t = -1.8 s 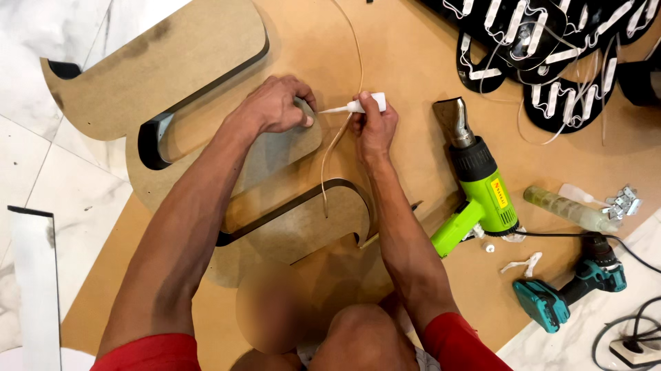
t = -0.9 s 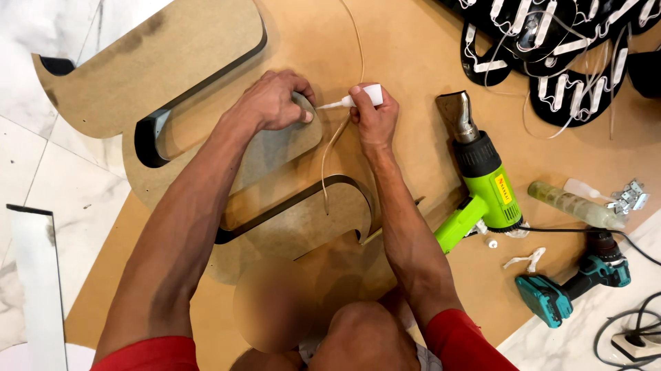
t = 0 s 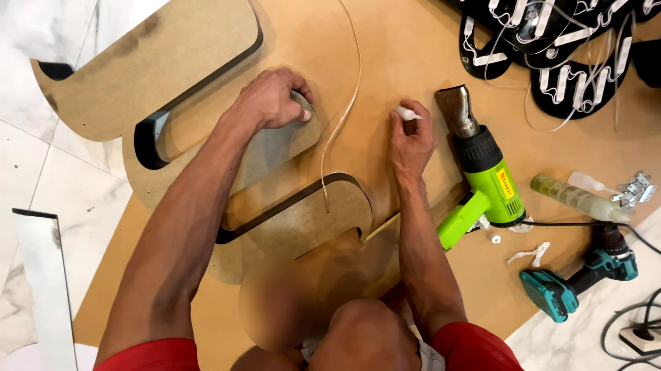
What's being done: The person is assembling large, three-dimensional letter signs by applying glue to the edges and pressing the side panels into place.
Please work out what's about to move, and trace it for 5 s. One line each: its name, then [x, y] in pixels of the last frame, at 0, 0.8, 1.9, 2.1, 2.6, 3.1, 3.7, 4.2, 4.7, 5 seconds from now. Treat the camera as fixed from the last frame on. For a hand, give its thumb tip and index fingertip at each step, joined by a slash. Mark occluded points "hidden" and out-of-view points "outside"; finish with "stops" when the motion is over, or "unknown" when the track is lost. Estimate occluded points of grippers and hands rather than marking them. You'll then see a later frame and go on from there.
left hand: [308, 117]/[311, 104] [309, 114]/[312, 101] [306, 114]/[311, 103] [306, 115]/[310, 103] [307, 114]/[310, 103] [307, 116]/[309, 103] [306, 114]/[309, 102] [305, 114]/[310, 103] [304, 126]/[299, 82] [316, 159]/[279, 98]
right hand: [392, 110]/[405, 99] [315, 123]/[334, 102] [309, 120]/[331, 99] [309, 120]/[329, 95] [312, 121]/[324, 94] [310, 120]/[324, 97] [311, 121]/[325, 97] [314, 121]/[326, 97] [311, 120]/[321, 98] [308, 124]/[315, 103]

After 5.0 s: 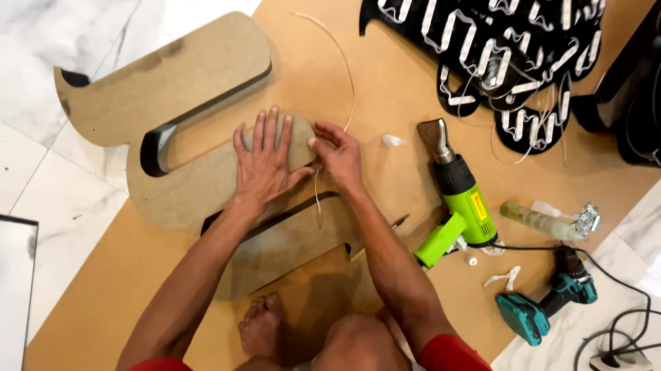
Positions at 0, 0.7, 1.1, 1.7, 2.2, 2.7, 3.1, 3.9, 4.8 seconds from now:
large tan 3D letter m with black sides: [221, 171] [221, 167] [222, 168] [221, 170] [221, 172] [221, 171] [222, 171] [222, 176] [219, 137]
left hand: [315, 172]/[287, 115] [311, 163]/[296, 115] [301, 170]/[288, 125] [299, 171]/[291, 130] [299, 170]/[290, 129] [299, 170]/[291, 129] [297, 180]/[285, 131] [259, 201]/[254, 166] [286, 244]/[269, 191]
right hand: [309, 141]/[315, 124] [310, 133]/[312, 126] [311, 133]/[312, 127] [303, 140]/[308, 128] [304, 143]/[309, 112] [314, 165]/[321, 132] [333, 197]/[337, 181] [342, 205]/[342, 198] [351, 193]/[354, 177]

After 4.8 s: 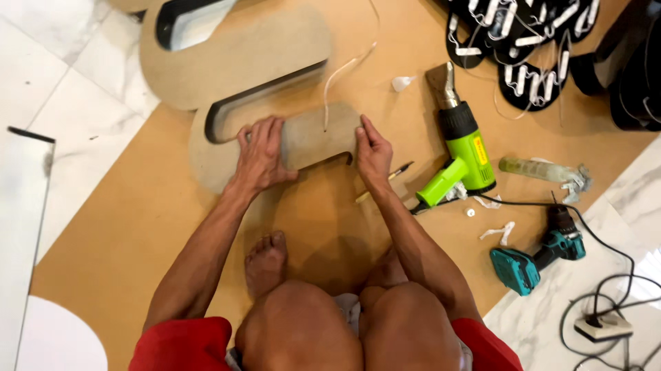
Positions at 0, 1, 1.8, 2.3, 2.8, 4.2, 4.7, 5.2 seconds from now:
large tan 3D letter m with black sides: [238, 60] [242, 49] [242, 52] [243, 53] [243, 53] [245, 47] [243, 52] [242, 42]
left hand: [293, 176]/[281, 120] [276, 174]/[261, 119] [258, 180]/[239, 132] [217, 127]/[205, 134] [211, 127]/[202, 134] [217, 130]/[188, 119] [294, 172]/[296, 138] [305, 155]/[307, 128]
right hand: [358, 130]/[362, 115] [306, 166]/[288, 133] [309, 164]/[288, 135] [309, 163]/[287, 134] [307, 164]/[286, 134] [348, 105]/[346, 95] [348, 106]/[347, 94] [351, 87]/[349, 76]

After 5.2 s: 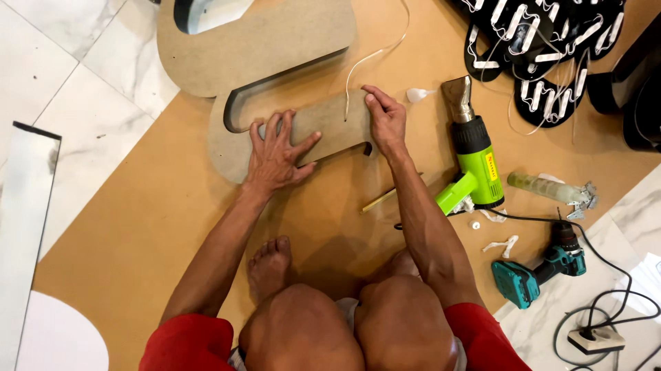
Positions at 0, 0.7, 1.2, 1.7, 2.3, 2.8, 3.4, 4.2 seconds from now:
left hand: [315, 163]/[320, 136] [319, 159]/[322, 134] [320, 159]/[321, 139] [291, 174]/[297, 149] [290, 173]/[298, 152] [302, 168]/[308, 141] stops
right hand: [366, 96]/[365, 84] [344, 152]/[353, 113] [346, 149]/[340, 146] [344, 149]/[339, 148] [322, 158]/[320, 156] [323, 157]/[321, 156] [376, 126]/[384, 122] [379, 122]/[386, 120]

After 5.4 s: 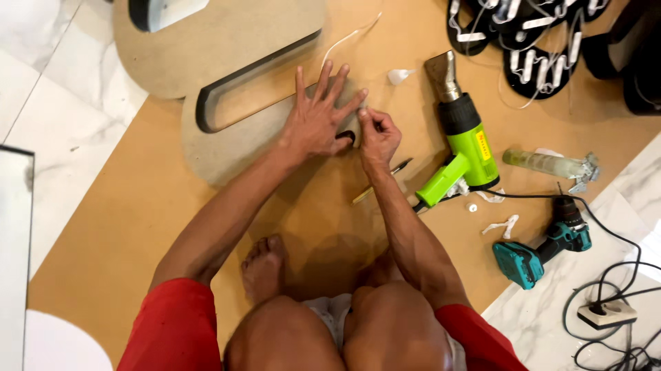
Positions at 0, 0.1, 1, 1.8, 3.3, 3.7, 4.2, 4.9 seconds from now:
small white glue bottle: [398, 75] [398, 75] [398, 75] [398, 75] [408, 102] [409, 120] [407, 115] [407, 115]
large tan 3D letter m with black sides: [221, 39] [219, 36] [223, 25] [220, 29] [221, 27] [222, 24] stops
left hand: [350, 140]/[365, 85] [357, 129]/[367, 95] [362, 101]/[364, 107] stops
right hand: [363, 110]/[365, 109] [362, 112]/[364, 109] [361, 126]/[368, 118] [349, 139]/[361, 142] [398, 105]/[411, 88] [416, 113]/[409, 110] [407, 107]/[404, 107] [407, 107]/[403, 107]

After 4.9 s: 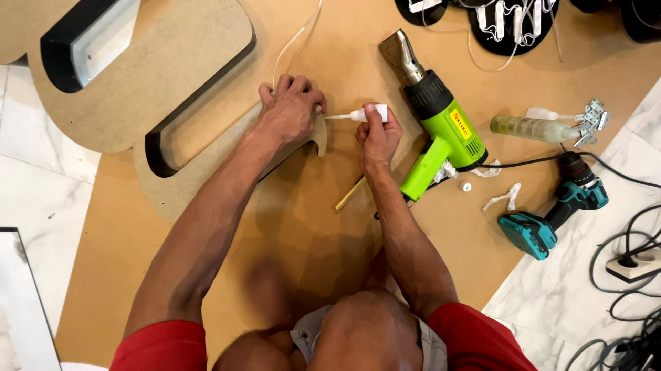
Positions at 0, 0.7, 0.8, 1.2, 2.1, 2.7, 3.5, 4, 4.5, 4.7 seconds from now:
small white glue bottle: [370, 113] [380, 108] [373, 103] [365, 94] stops
right hand: [368, 106]/[365, 105] [382, 105]/[383, 102] [371, 108]/[384, 102] [354, 96]/[363, 83] [320, 124]/[325, 117] stops

